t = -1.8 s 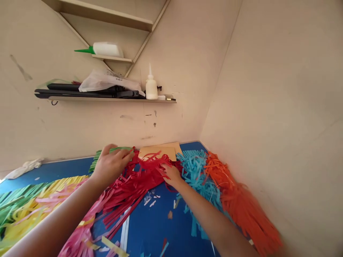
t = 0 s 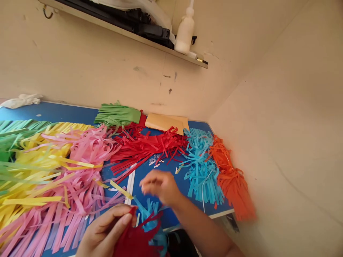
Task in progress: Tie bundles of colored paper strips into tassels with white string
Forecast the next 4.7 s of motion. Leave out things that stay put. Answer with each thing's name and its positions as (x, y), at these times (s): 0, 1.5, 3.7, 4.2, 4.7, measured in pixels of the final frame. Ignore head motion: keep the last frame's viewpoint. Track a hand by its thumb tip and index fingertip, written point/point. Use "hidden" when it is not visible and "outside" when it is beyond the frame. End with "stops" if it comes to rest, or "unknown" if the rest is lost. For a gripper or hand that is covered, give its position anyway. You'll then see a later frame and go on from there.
red paper strip bundle: (134, 237) (144, 244) hidden hidden (142, 237)
white string: (203, 191) (203, 191) (203, 175) (207, 170) (185, 198)
left hand: (130, 215)/(128, 213) (154, 208)/(152, 200) unknown
right hand: (137, 183)/(137, 182) (156, 206)/(155, 203) (231, 149)/(232, 149) (236, 146)/(237, 145) (161, 213)/(158, 222)

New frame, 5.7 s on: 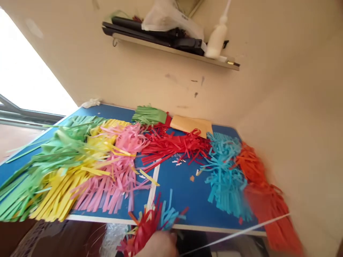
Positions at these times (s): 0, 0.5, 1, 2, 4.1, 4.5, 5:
red paper strip bundle: (146, 227) (167, 220) stops
pink paper strip bundle: hidden hidden (121, 153) (126, 150) (109, 130) (166, 156) (180, 169)
white string: (230, 191) (241, 187) stops
left hand: (183, 256)/outside (125, 161)/(125, 157) (112, 171)/(114, 169) (127, 155)/(127, 158) (92, 116)/(95, 114) (160, 181)/(172, 176) (178, 185)/(184, 183)

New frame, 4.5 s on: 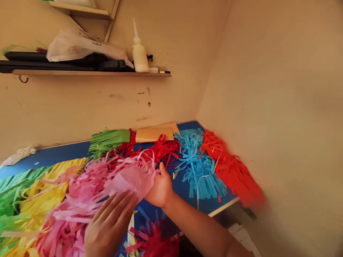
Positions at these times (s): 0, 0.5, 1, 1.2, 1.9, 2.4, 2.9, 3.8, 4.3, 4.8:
pink paper strip bundle: (130, 182) (153, 186) (151, 194) (155, 197) (154, 195) (153, 195) (152, 192) (151, 189) (152, 192) (151, 191)
left hand: (128, 213)/(139, 200) (155, 203)/(162, 199) (152, 226)/(154, 196) (162, 211)/(159, 195) (149, 206)/(151, 210) (143, 193)/(143, 195) (143, 189)/(139, 195) (143, 196)/(146, 197) (144, 195)/(143, 203) (145, 193)/(139, 202)
right hand: (159, 163)/(137, 168) (164, 207)/(162, 187) (155, 209)/(154, 207) (160, 202)/(156, 202) (161, 200)/(161, 201) (157, 185)/(158, 186) (157, 183)/(159, 183) (162, 188)/(157, 186) (158, 185)/(161, 186) (158, 182)/(162, 180)

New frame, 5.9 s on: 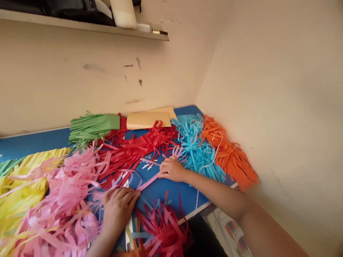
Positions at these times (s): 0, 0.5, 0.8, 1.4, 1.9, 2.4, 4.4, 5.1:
pink paper strip bundle: (150, 181) (149, 183) (149, 184) (147, 184) (151, 183) (154, 182) (92, 226) (147, 197)
left hand: (138, 194)/(140, 193) (139, 188)/(136, 193) (135, 191)/(144, 187) (142, 188)/(146, 188) (140, 192)/(141, 191) (140, 190)/(148, 184) (100, 217)/(105, 213) (147, 198)/(149, 198)
right hand: (158, 178)/(160, 176) (159, 174)/(162, 174) (157, 178)/(157, 178) (150, 181)/(152, 183) (161, 178)/(163, 176) (160, 176)/(159, 177) (146, 163)/(146, 163) (151, 198)/(150, 196)

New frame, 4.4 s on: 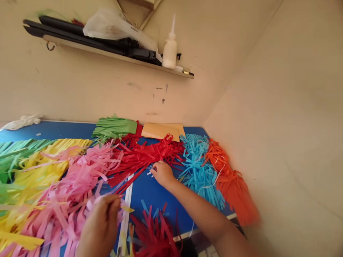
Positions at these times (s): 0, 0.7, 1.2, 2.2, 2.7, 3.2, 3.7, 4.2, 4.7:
pink paper strip bundle: (107, 207) (152, 197) (152, 205) (156, 213) (157, 212) (157, 210) (154, 215) (157, 229) (158, 218)
left hand: (116, 200)/(117, 200) (153, 197)/(153, 198) (154, 204)/(154, 203) (155, 212)/(156, 215) (155, 212)/(157, 214) (153, 215)/(160, 216) (159, 213)/(161, 213) (162, 207)/(160, 210) (160, 211)/(161, 213)
right hand: (152, 168)/(152, 168) (156, 198)/(155, 196) (158, 202)/(157, 197) (158, 209)/(159, 214) (161, 209)/(161, 212) (161, 211)/(161, 214) (163, 210)/(161, 210) (162, 210)/(160, 211) (166, 208)/(162, 209)

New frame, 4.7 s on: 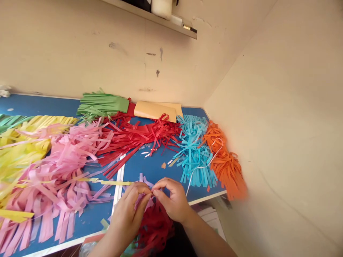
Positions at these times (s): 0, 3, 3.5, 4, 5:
pink paper strip bundle: (146, 200) (132, 231) (124, 230) (119, 229) (119, 229)
white string: (207, 166) (162, 173) (182, 172) (203, 170) (203, 170)
left hand: (148, 193)/(150, 195) (141, 206)/(139, 205) unknown
right hand: (155, 191)/(151, 191) (142, 208)/(137, 205) unknown

